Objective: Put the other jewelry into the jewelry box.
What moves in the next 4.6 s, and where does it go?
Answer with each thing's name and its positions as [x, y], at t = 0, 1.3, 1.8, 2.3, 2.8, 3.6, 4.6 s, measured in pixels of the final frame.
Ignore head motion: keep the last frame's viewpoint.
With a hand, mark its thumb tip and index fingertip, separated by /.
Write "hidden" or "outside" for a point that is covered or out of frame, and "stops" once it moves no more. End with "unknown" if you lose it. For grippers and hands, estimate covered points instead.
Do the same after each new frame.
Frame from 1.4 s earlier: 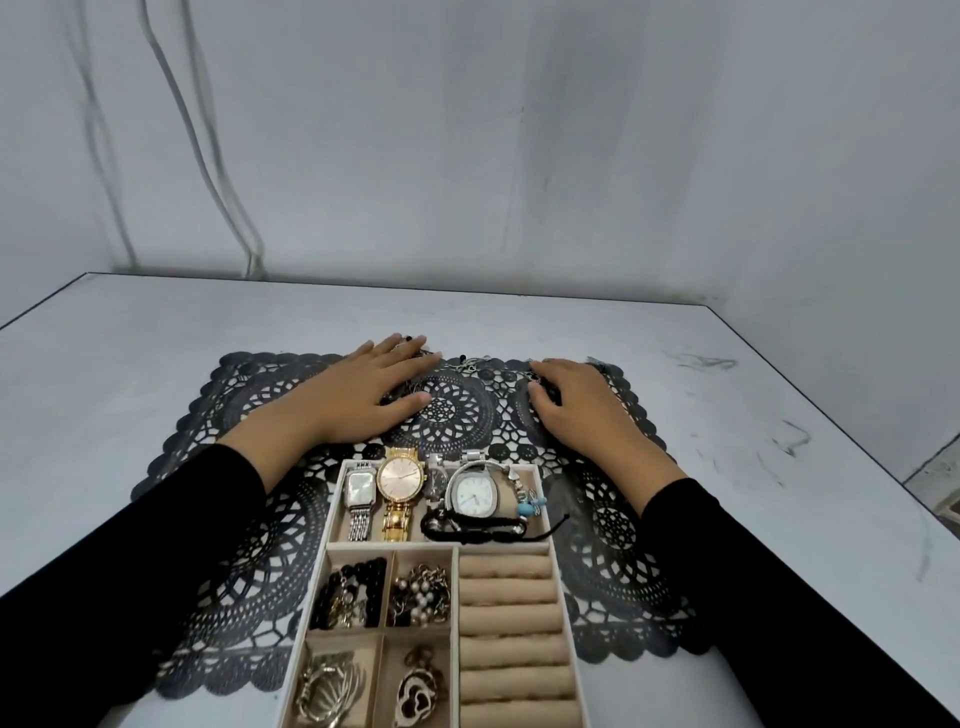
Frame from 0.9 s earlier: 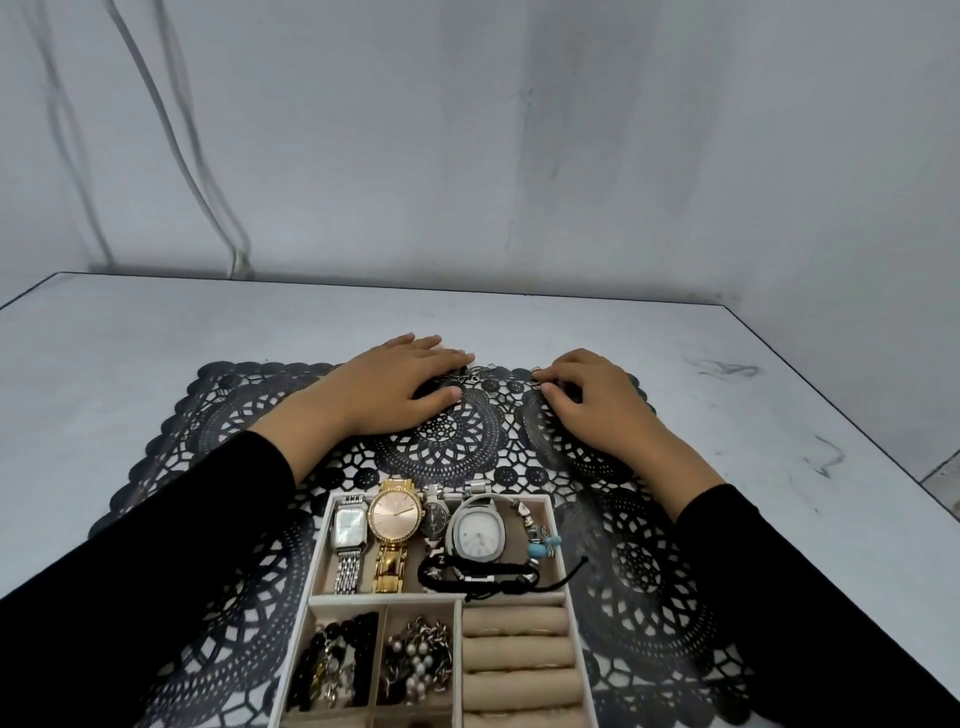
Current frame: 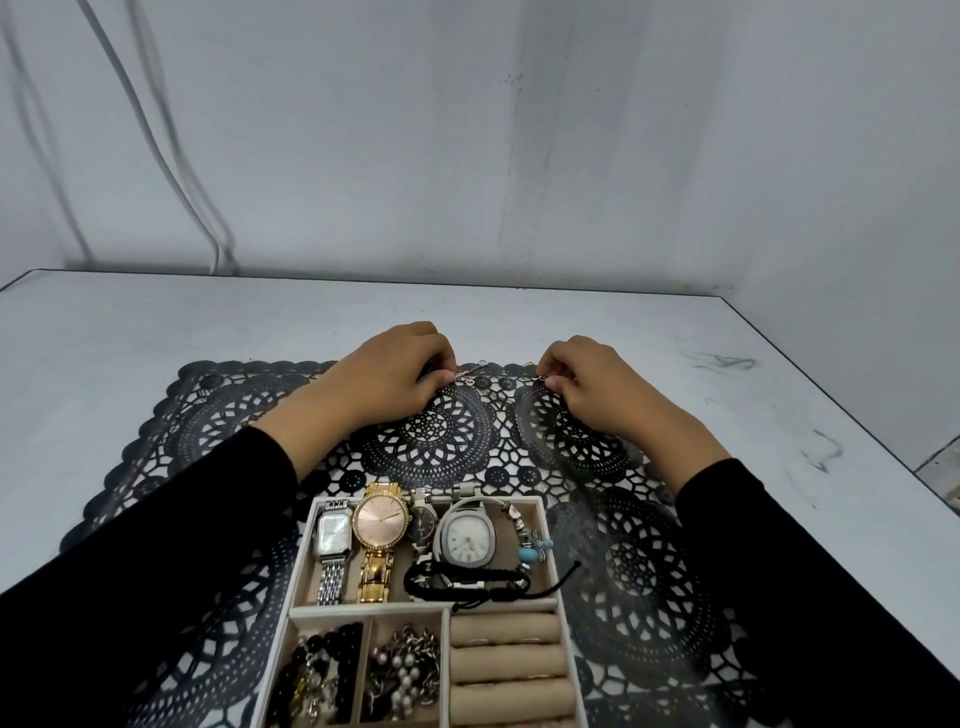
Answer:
small thin silver earring: [540, 378] [537, 374] [538, 373] [526, 375] [492, 476] outside outside
small black stone earring: hidden [465, 401] [450, 367] [392, 377] [304, 501] [247, 618] [223, 576]
left hand: [450, 373]/[452, 373] [458, 400]/[464, 398] [445, 371]/[448, 369] [394, 389]/[393, 381] [303, 531]/[307, 494] [238, 672]/[246, 616] [218, 626]/[219, 581]
right hand: [549, 376]/[537, 374] [546, 373]/[539, 373] [543, 372]/[539, 371] [537, 377]/[531, 373] [505, 476]/[497, 465] outside outside

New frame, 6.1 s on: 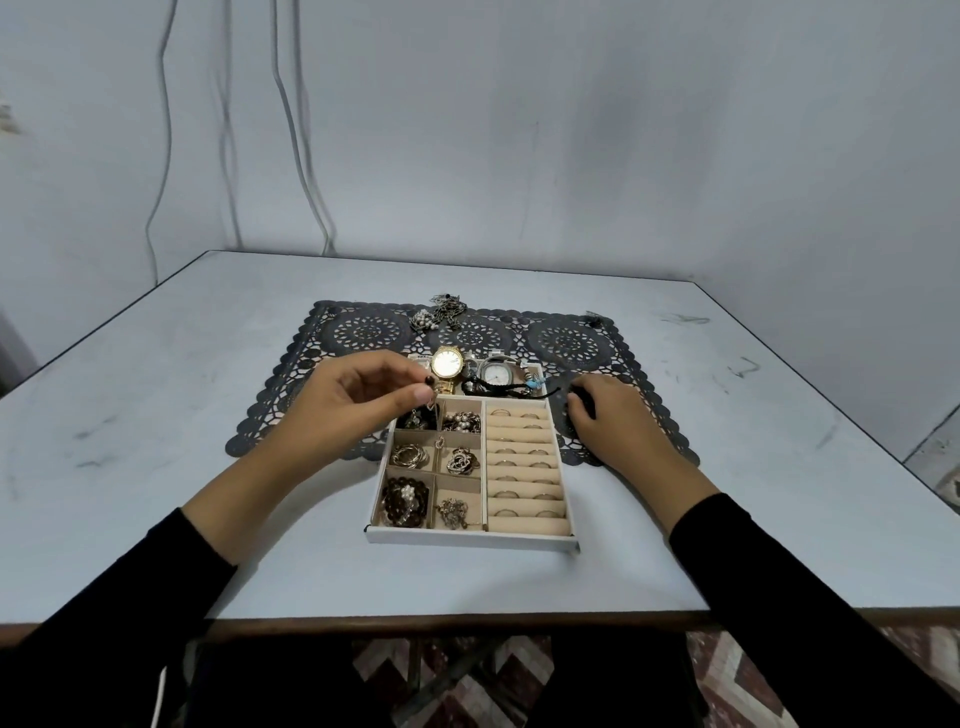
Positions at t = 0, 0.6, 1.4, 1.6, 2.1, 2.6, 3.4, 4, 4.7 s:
small black stone earring: [429, 381] [420, 422] [416, 452] stops
pearl cluster earring: [420, 318] [420, 318] [420, 318] [420, 318] [420, 318] [420, 318] [425, 314] [422, 293] [424, 306]
left hand: [426, 395]/[432, 382] [414, 432]/[420, 423] [395, 401]/[410, 391] [378, 370]/[387, 350] [397, 347]/[394, 317] [430, 326]/[436, 304] [424, 312]/[431, 308] [414, 281]/[425, 280] [417, 289]/[428, 294]
right hand: [572, 393]/[574, 394] [573, 392]/[575, 392] [573, 392]/[574, 385] [581, 378]/[585, 364] [571, 345]/[584, 334] [570, 318]/[583, 305] [559, 317]/[551, 313] stops

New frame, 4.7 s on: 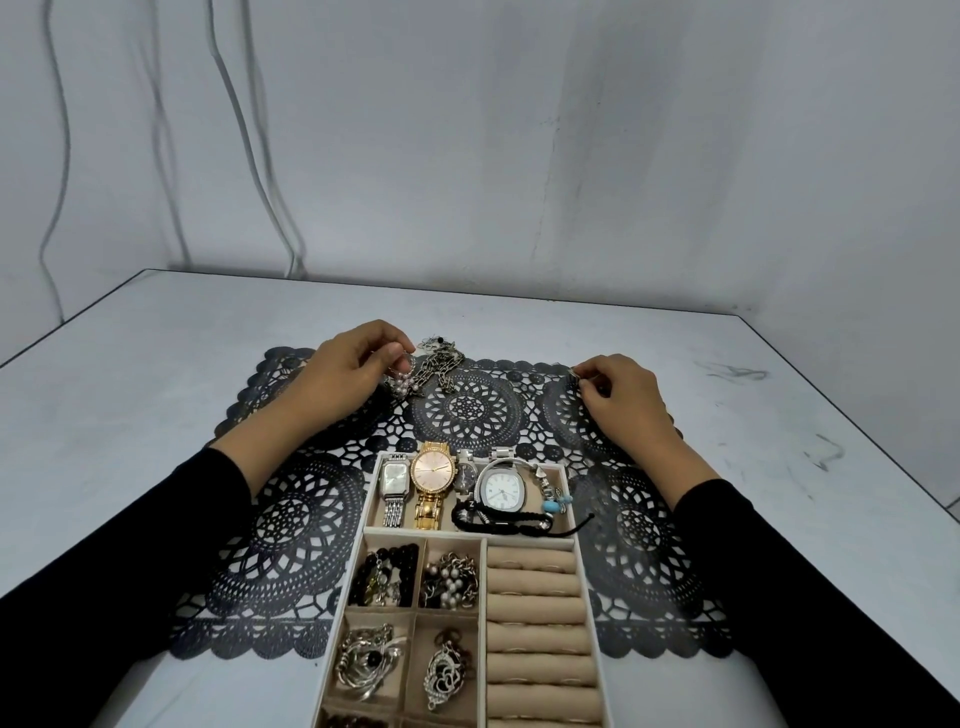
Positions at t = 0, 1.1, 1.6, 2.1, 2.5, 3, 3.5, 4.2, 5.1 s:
pearl earring with black charm and chain: [403, 383] [425, 377] [442, 375] [460, 368] [471, 369] [519, 356] [523, 339] [526, 331] [489, 574]
pearl cluster earring: [406, 368] [425, 359] [442, 356] [460, 343] [455, 356] [448, 359] [439, 349] [418, 366] [361, 493]
left hand: [397, 344]/[412, 350] [416, 353]/[421, 347] [432, 354]/[438, 346] [450, 339]/[452, 329] [445, 349]/[451, 341] [437, 353]/[443, 345] [434, 346]/[438, 333] [417, 368]/[413, 353] [361, 512]/[358, 473]
right hand: [586, 379]/[574, 370] [579, 384]/[566, 375] [569, 371]/[567, 359] [464, 380]/[473, 363] [480, 370]/[480, 363] [528, 343]/[526, 338] [524, 325]/[528, 316] [530, 310]/[538, 294] [494, 548]/[490, 516]

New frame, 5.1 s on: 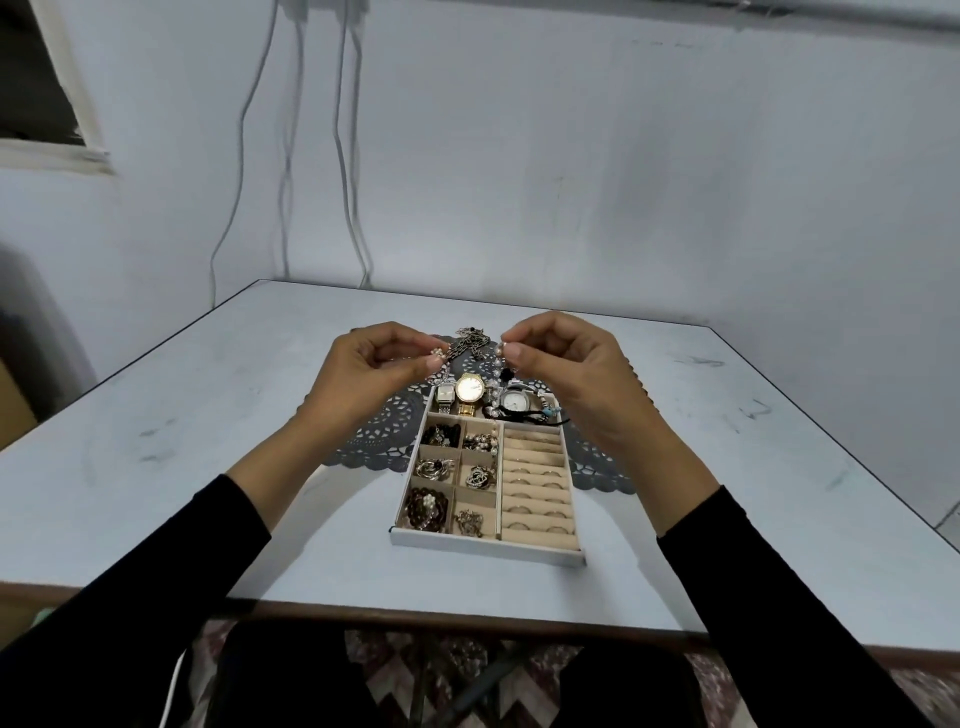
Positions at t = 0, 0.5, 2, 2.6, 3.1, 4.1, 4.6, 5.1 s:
pearl earring with black charm and chain: [506, 369] [503, 410] [478, 474] stops
pearl cluster earring: [439, 356] [434, 361] [438, 374] [434, 388] [437, 406] [444, 464] [436, 467] [436, 467]
left hand: [440, 363]/[438, 347] [435, 367]/[433, 350] [439, 382]/[439, 364] [433, 397]/[434, 378] [436, 409]/[438, 396] [435, 466]/[455, 451] [415, 383]/[430, 372] [435, 372]/[439, 350]
right hand: [508, 355]/[507, 341] [509, 401]/[505, 389] [482, 465]/[474, 460] [536, 396]/[528, 388] [584, 420]/[589, 399] [578, 429]/[582, 419] [585, 416]/[592, 396] [569, 383]/[578, 366]

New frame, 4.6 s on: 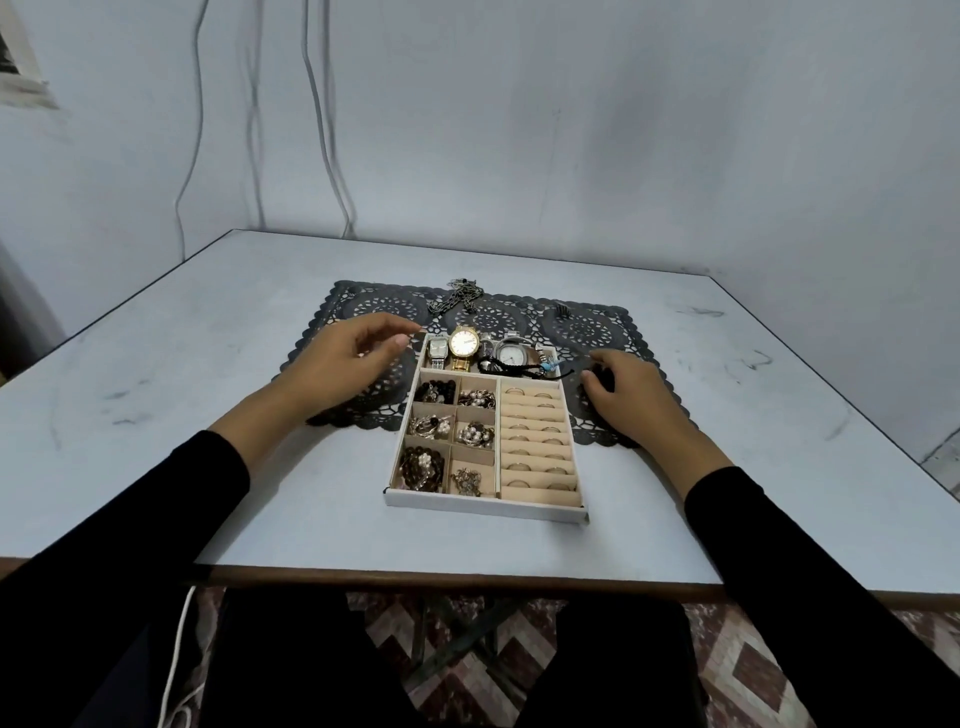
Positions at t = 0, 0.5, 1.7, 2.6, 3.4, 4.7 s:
left hand: [406, 339]/[422, 327] [427, 328]/[430, 304] [457, 279]/[459, 276] [455, 284]/[460, 282] [454, 283]/[451, 283] [445, 273]/[446, 273]
right hand: [585, 370]/[592, 349] [567, 337]/[577, 319] [556, 299]/[555, 292] stops

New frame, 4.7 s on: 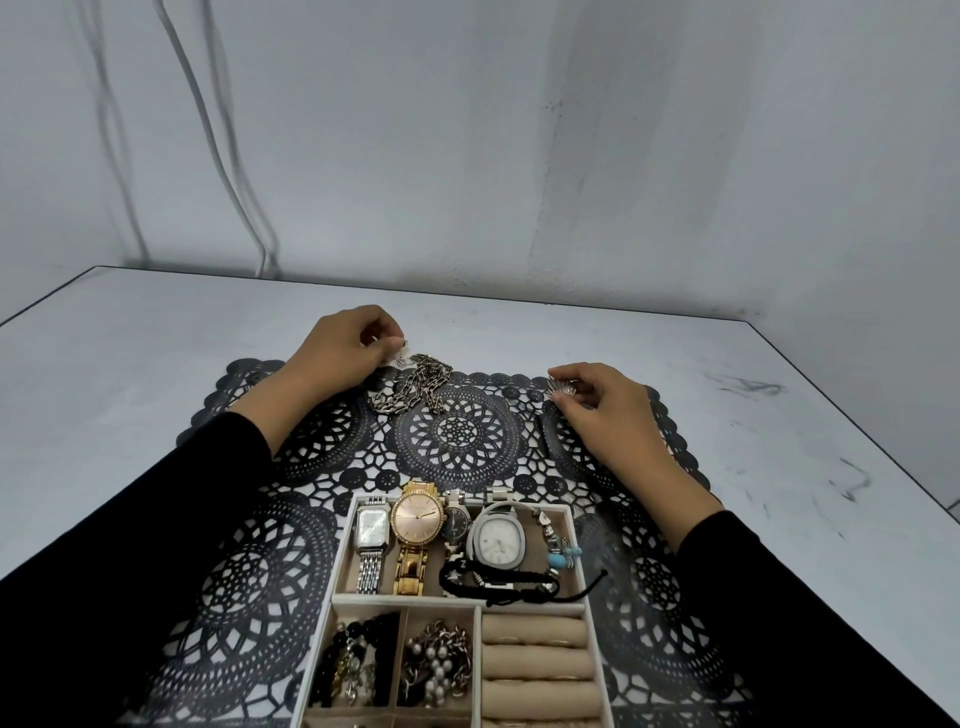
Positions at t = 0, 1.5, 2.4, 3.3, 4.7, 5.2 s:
silver shell-shaped jewelry piece: [562, 386] [566, 393] [486, 580] outside outside outside
dangling silver earring with black stone: [402, 351] [356, 352] [305, 558] [285, 642] [325, 604] [346, 671]
left hand: [398, 341]/[399, 341] [339, 347]/[337, 334] [272, 573]/[269, 542] [246, 662]/[252, 606] [297, 614]/[290, 584] [310, 684]/[314, 635]
right hand: [556, 391]/[550, 370] [573, 403]/[572, 374] [517, 581]/[502, 534] outside [632, 540]/[621, 498] [626, 560]/[624, 545]

